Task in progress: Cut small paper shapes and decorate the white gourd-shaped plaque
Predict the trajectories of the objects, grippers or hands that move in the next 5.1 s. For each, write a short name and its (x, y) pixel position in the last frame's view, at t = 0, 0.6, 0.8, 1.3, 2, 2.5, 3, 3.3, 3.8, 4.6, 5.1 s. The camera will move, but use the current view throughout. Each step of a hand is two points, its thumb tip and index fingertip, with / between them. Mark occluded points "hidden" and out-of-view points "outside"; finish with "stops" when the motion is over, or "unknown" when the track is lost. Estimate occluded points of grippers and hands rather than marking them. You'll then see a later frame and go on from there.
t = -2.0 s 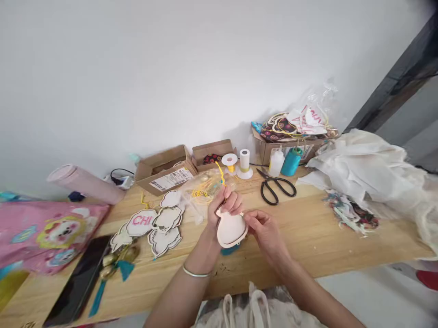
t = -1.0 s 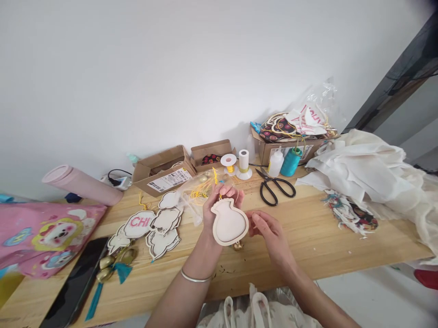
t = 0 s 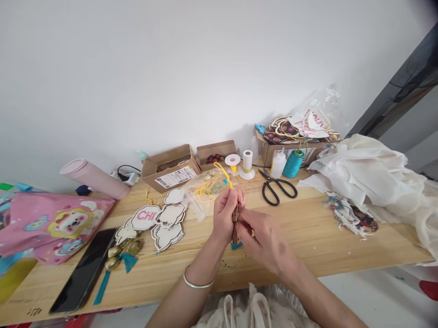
white gourd-shaped plaque with bell and tassel: (235, 221) (234, 221) (249, 219) (246, 216) (242, 218) (240, 215) stops
left hand: (236, 188)/(240, 205) (224, 182)/(225, 188) (238, 179)/(242, 185) (244, 191)/(239, 200) (239, 239)/(239, 223) (222, 251)/(229, 245) (208, 186)/(213, 174) (217, 192)/(220, 178) (214, 198)/(220, 196) (205, 194)/(208, 189) (206, 194)/(207, 184)

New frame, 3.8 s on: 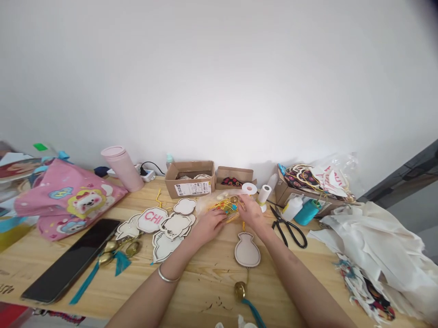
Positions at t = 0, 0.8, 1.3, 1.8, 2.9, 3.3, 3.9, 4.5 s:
small red paper flower: hidden hidden hidden (217, 209) (219, 208) (220, 209) (226, 214) (243, 234)
small red paper flower: hidden hidden hidden hidden hidden hidden (230, 213) (245, 231)
left hand: (225, 221)/(231, 220) (217, 213)/(220, 209) (217, 214)/(221, 204) (217, 212)/(221, 206) (219, 209)/(219, 207) (220, 210)/(221, 209) (226, 212)/(226, 213) (241, 233)/(241, 231)
right hand: (240, 204)/(234, 197) (236, 210)/(233, 208) (237, 210)/(231, 207) (234, 210)/(230, 210) (241, 217)/(240, 217) (236, 210)/(234, 214) (231, 209)/(229, 216) (242, 226)/(243, 232)

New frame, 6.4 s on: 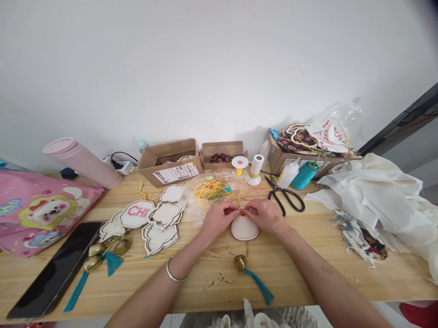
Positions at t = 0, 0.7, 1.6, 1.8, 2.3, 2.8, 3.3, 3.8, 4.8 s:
small red paper flower: (241, 212) (239, 220) (242, 227) (243, 227) (240, 225) stops
small red paper flower: (244, 213) (247, 217) (244, 221) (244, 221) (248, 222) (250, 226) (244, 218) (243, 214) (242, 214)
left hand: (238, 211)/(239, 212) (240, 218)/(241, 220) (241, 226)/(241, 229) (242, 225)/(241, 228) (239, 223)/(238, 224) (238, 229)/(242, 228) (236, 237)/(243, 228) (236, 238)/(243, 226) (237, 226)/(238, 225)
right hand: (247, 209)/(246, 213) (248, 214)/(248, 218) (248, 217)/(247, 221) (248, 216)/(248, 220) (252, 219)/(251, 223) (254, 221)/(253, 226) (248, 214)/(247, 217) (247, 210)/(245, 212) (244, 214)/(241, 213)

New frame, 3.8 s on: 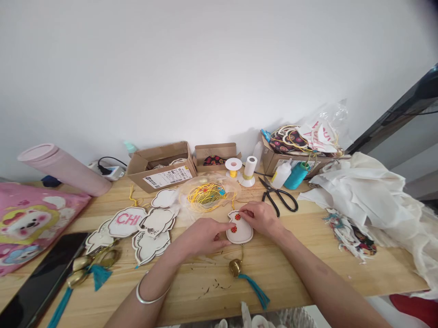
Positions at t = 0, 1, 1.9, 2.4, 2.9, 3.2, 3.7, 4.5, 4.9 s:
small red paper flower: (233, 230) (234, 230) (199, 195) hidden hidden hidden hidden hidden hidden
small blue paper flower: (222, 192) (222, 192) hidden hidden hidden hidden (218, 197) (214, 197) (213, 202)
left hand: (230, 243)/(237, 229) (232, 230)/(233, 229) (198, 197)/(198, 197) (208, 205)/(208, 199) (198, 198)/(201, 195) (195, 200)/(200, 195) (214, 207)/(221, 205) (211, 198)/(213, 202) (212, 204)/(211, 204)
right hand: (242, 213)/(240, 215) (239, 217)/(236, 216) (213, 194)/(213, 196) (217, 203)/(216, 204) (211, 201)/(206, 201) (213, 202)/(210, 203) (222, 197)/(219, 196) (220, 192)/(222, 201) (229, 192)/(225, 189)

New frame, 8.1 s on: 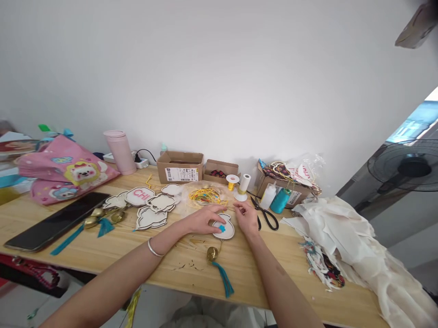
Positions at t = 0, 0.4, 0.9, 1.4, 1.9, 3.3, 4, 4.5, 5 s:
left hand: (221, 232)/(226, 225) (223, 232)/(227, 229) (217, 234)/(227, 227) (213, 245)/(225, 225) (213, 237)/(224, 228) (223, 230)/(226, 229) (223, 229)/(226, 229) (221, 224)/(226, 226) (209, 227)/(226, 231)

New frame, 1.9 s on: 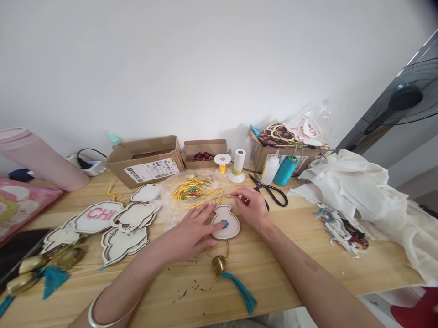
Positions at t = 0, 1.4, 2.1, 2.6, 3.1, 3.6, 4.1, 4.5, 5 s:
left hand: (214, 243)/(225, 225) (225, 229)/(228, 225) (223, 227)/(228, 224) (220, 223)/(227, 222) (206, 230)/(228, 228) (213, 229)/(228, 231) stops

